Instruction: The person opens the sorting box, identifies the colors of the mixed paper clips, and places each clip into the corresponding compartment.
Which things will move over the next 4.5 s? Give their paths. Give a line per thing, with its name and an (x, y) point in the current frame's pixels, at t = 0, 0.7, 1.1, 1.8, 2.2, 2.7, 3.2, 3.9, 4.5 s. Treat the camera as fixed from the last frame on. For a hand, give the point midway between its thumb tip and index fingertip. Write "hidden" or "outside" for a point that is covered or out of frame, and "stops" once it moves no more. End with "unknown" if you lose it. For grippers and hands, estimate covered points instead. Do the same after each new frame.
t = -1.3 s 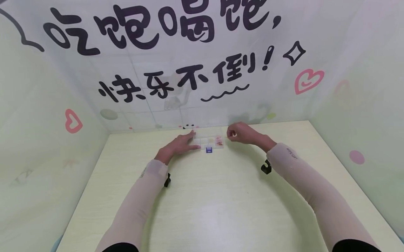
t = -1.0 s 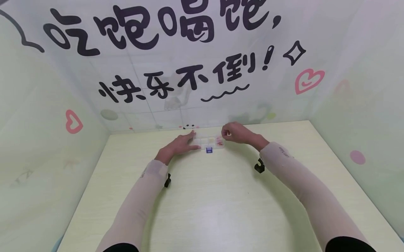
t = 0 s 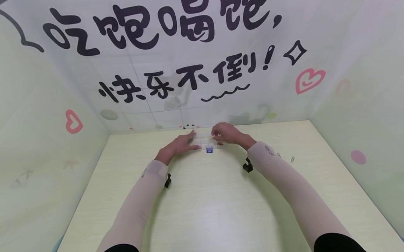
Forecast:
right hand: (208, 137) (218, 139) (229, 139) (246, 143) (258, 145) (269, 149) (273, 154) (271, 155) (270, 156)

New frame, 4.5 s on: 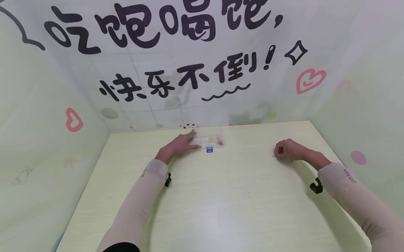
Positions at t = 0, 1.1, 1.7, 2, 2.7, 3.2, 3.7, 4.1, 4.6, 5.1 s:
green paper clip: (275, 156) (258, 146) (239, 141) (231, 141) (216, 140) (214, 143) hidden hidden hidden hidden
right hand: (270, 156) (256, 147) (236, 142) (228, 141) (211, 140) (209, 140) (213, 140) (222, 141) (234, 143) (248, 146)

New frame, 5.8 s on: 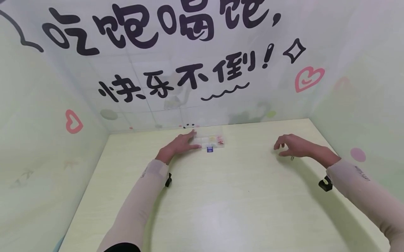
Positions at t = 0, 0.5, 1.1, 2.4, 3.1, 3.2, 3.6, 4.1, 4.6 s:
green paper clip: (292, 158) (292, 158) (293, 158) (282, 153) (269, 146) (265, 145) (253, 141) (241, 138) (226, 137)
right hand: (271, 152) (283, 157) (286, 159) (279, 154) (264, 148) (261, 147) (250, 142) (237, 138) (224, 136)

